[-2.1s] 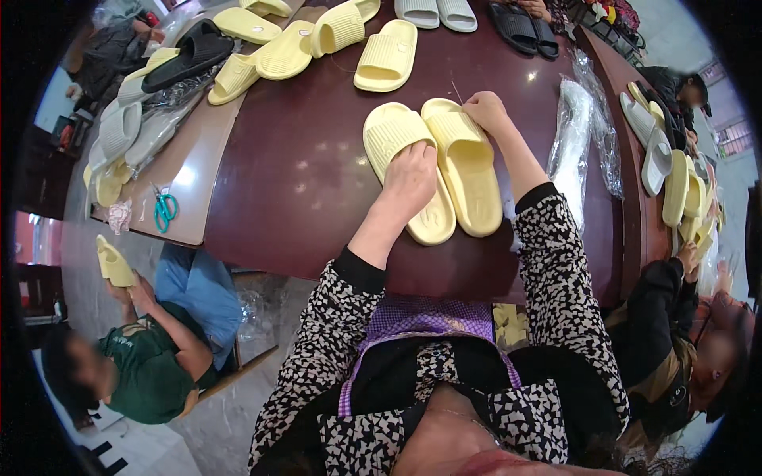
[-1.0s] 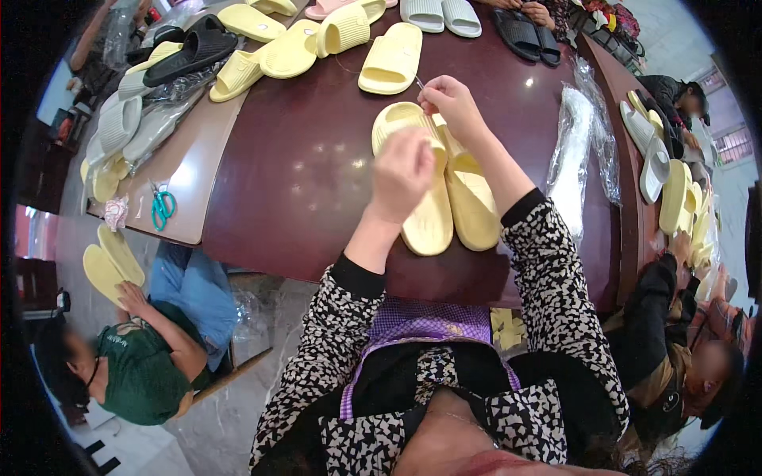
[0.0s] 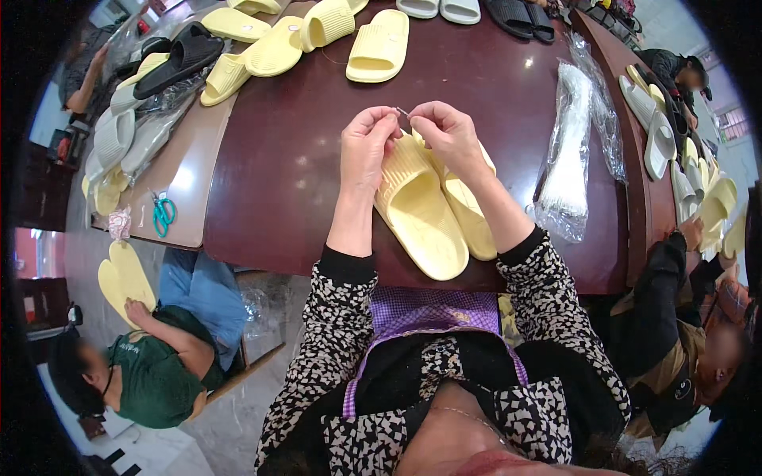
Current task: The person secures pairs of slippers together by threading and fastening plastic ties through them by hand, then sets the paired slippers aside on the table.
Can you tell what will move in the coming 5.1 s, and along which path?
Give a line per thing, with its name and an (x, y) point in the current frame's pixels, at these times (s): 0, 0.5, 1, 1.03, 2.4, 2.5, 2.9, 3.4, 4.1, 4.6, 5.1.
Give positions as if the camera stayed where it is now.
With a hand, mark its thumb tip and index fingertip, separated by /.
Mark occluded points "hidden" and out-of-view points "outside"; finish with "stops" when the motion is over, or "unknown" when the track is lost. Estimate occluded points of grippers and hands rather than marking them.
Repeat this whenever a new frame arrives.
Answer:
yellow slipper: (420, 212) (420, 212) (420, 212) (420, 212) (420, 212) (420, 212) (424, 202) (425, 197) (468, 166) (485, 149) (474, 160)
yellow slipper: (474, 212) (474, 212) (474, 212) (474, 212) (474, 212) (474, 212) (458, 163) (469, 164) (514, 148) (530, 140) (520, 148)
yellow slipper: (379, 46) (379, 46) (379, 46) (379, 46) (379, 46) (379, 46) (379, 46) (379, 46) (406, 43) (428, 107) hidden
yellow slipper: (330, 21) (330, 21) (330, 21) (330, 21) (330, 21) (330, 21) (330, 21) (330, 21) (349, 30) (389, 167) (389, 167)
thin plastic tie: (402, 113) (400, 115) (400, 117) (400, 116) (384, 112) (387, 112) (396, 110) (362, 130) hidden hidden hidden
left hand: (393, 116)/(396, 114) (393, 115)/(393, 113) (394, 115)/(393, 116) (394, 114)/(393, 116) (375, 112)/(377, 112) (370, 110)/(371, 110) (383, 110)/(386, 109) (346, 63)/(335, 58) (374, 71)/(369, 72) (424, 196)/(429, 179) (351, 176)/(349, 166)

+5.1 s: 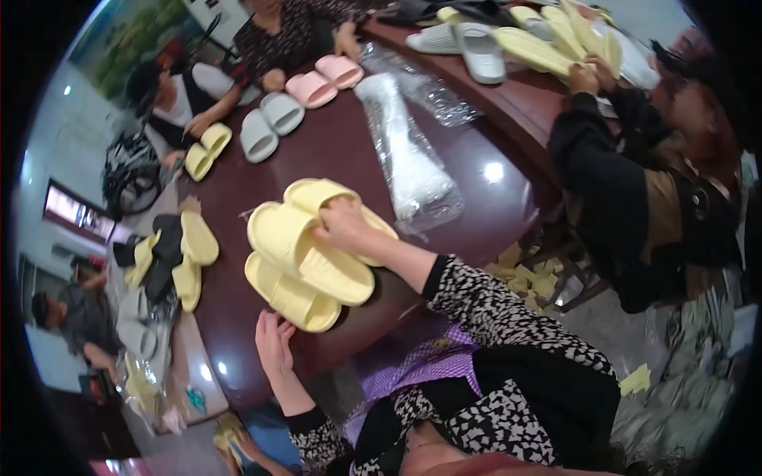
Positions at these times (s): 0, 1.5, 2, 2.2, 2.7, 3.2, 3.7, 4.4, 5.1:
yellow slipper: (310, 252) (343, 132) (430, 128) stops
yellow slipper: (337, 209) (384, 93) (475, 74) stops
yellow slipper: hidden (247, 273) (250, 252) (271, 253) (271, 257) (294, 258) (314, 261) (351, 227) (490, 31)
yellow slipper: (289, 297) (298, 267) (314, 227) (334, 235) (339, 246) (344, 256) (355, 270) (305, 187) hidden
left hand: (269, 315)/(271, 306) (224, 281)/(233, 266) (224, 264)/(235, 244) (243, 260)/(255, 239) (239, 270)/(251, 248) (265, 264)/(276, 249) (290, 259)/(297, 247) (306, 243)/(300, 223) (284, 269)/(285, 259)
right hand: (315, 227)/(324, 216) (366, 99)/(367, 97) (366, 167)/(363, 139) (319, 248)/(305, 211) (344, 257)/(334, 225) (360, 260)/(338, 241) (354, 264)/(342, 257) (359, 226)/(353, 215) (446, 98)/(459, 86)

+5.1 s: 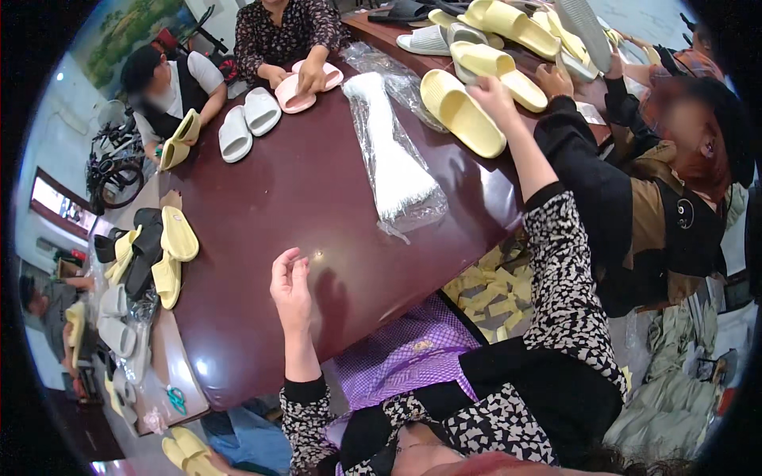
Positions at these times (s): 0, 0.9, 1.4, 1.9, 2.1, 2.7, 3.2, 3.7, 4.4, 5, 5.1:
yellow slipper: (461, 113) (500, 82) (508, 76) (490, 95) (478, 104) stops
left hand: (297, 261)/(298, 250) (295, 271)/(293, 264) (295, 267)/(293, 261) (224, 438)/(211, 412) (231, 419)/(230, 399) (217, 357)/(222, 341) (209, 366)/(219, 359) (222, 401)/(237, 403) (369, 274)/(374, 263) (405, 253)/(408, 244) (399, 249)/(400, 242)
right hand: (469, 87)/(479, 78) (514, 73)/(514, 70) (522, 63)/(530, 68) (477, 75)/(473, 63) (402, 158)/(394, 151) (417, 162)/(410, 158) (416, 167)/(409, 162) (417, 171)/(412, 166) (419, 221)/(425, 223) (427, 245)/(423, 248) (424, 215)/(415, 204)

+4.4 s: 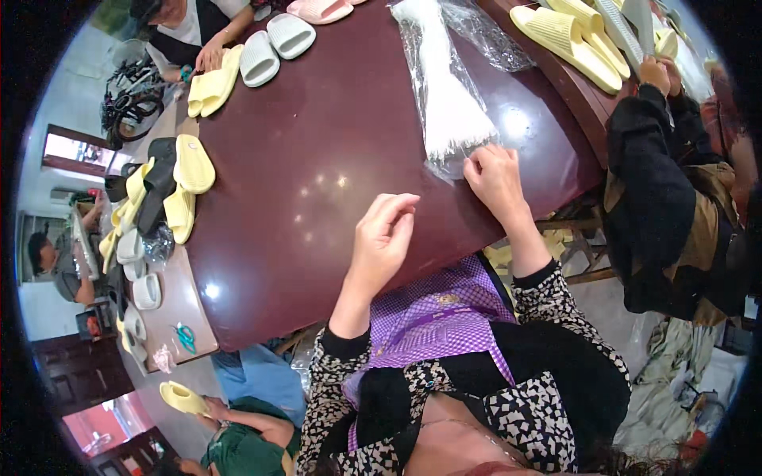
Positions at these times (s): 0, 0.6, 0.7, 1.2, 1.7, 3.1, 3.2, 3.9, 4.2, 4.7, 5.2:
yellow slipper: hidden hidden hidden hidden (238, 264) (258, 238) (255, 235) (338, 175) stops
yellow slipper: hidden hidden hidden hidden (211, 234) (211, 234) (211, 234) (253, 220) (307, 206) (301, 213) (301, 213)
thin plastic tie: hidden (460, 193) (459, 176) (448, 217) hidden (377, 124) (379, 122) (390, 128) (388, 132) (359, 134) (383, 212)
left hand: (408, 217)/(416, 204) (450, 196)/(456, 186) (444, 190)/(448, 183) (450, 264)/(453, 264) (300, 337)/(303, 335) (277, 235)/(266, 229) (273, 229)/(262, 224) (273, 198)/(266, 205) (332, 187)/(322, 186) (374, 219)/(378, 210) (366, 246)/(359, 238)
right hand: (469, 161)/(476, 164) (479, 192)/(474, 194) (480, 156)/(472, 141) (458, 131)/(445, 109) (463, 118)/(455, 101) (402, 142)/(393, 148) (401, 142)/(393, 148) (398, 145)/(390, 144) (396, 143)/(389, 147) (361, 150)/(352, 154) (386, 157)/(381, 165)

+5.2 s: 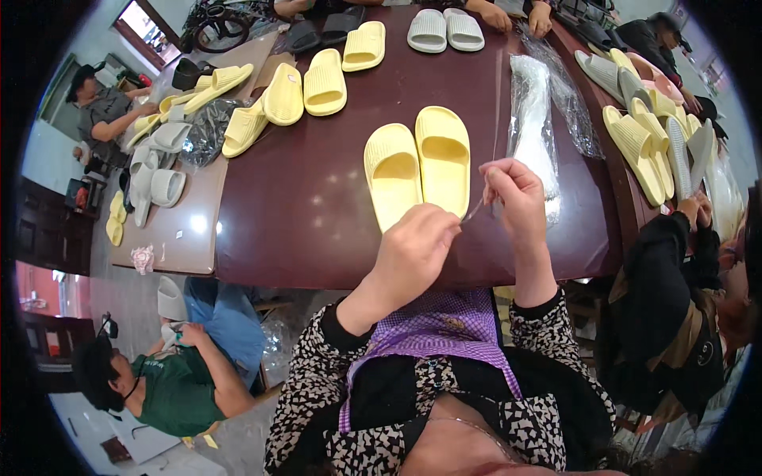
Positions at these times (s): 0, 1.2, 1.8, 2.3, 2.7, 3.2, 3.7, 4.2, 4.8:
yellow slipper: (393, 180) (394, 179) (391, 179) (390, 180) (392, 184) (392, 181) (394, 199) stops
thin plastic tie: (475, 211) (439, 166) (449, 111) (385, 120) (378, 127) (386, 126) (383, 132) (383, 151) (388, 157)
left hand: (453, 231)/(453, 220) (419, 180)/(418, 178) (416, 179)/(417, 178) (410, 179)/(412, 177) (409, 180)/(411, 178) (409, 179)/(411, 174) (372, 151)/(373, 143) (377, 151)/(381, 148) (386, 160)/(389, 158)
right hand: (492, 171)/(484, 175) (460, 160)/(467, 168) (462, 112)/(469, 115) (401, 119)/(396, 116) (389, 128)/(380, 124) (394, 126)/(394, 126) (400, 127)/(400, 126) (396, 155)/(396, 153) (399, 159)/(395, 156)

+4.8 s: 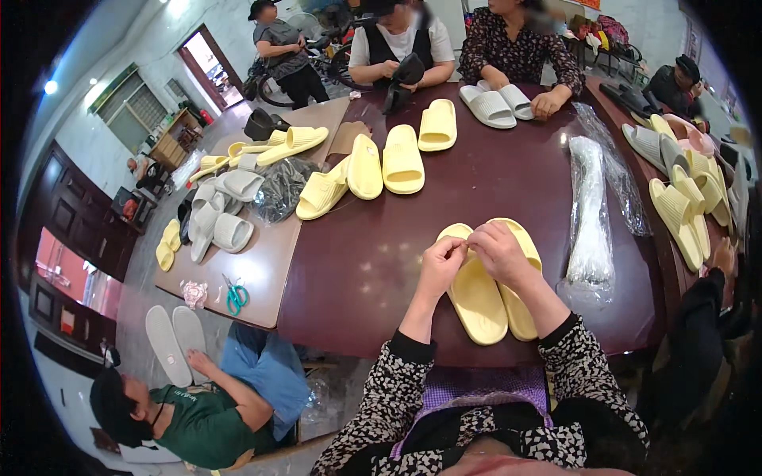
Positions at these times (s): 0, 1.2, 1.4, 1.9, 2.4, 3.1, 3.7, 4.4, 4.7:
yellow slipper: (519, 282) (519, 282) (519, 282) (519, 282) (519, 282) (525, 261) (704, 172) hidden hidden
yellow slipper: (473, 287) (473, 287) (473, 287) (473, 287) (473, 287) (476, 278) (681, 160) hidden hidden
thin plastic tie: (467, 242) (464, 238) (464, 238) (466, 241) (468, 245) (481, 216) hidden hidden hidden
left hand: (464, 244)/(467, 243) (457, 239)/(459, 237) (457, 240)/(459, 238) (460, 242)/(462, 241) (463, 244)/(465, 243) (429, 233)/(425, 224) (430, 233)/(428, 224) (433, 236)/(429, 227) (437, 237)/(433, 229)
right hand: (478, 245)/(475, 242) (478, 242)/(478, 239) (477, 243)/(478, 240) (477, 243)/(478, 240) (479, 243)/(477, 241) (490, 270)/(499, 271) (701, 146)/(702, 148) (576, 284)/(578, 283) (582, 277)/(583, 279)

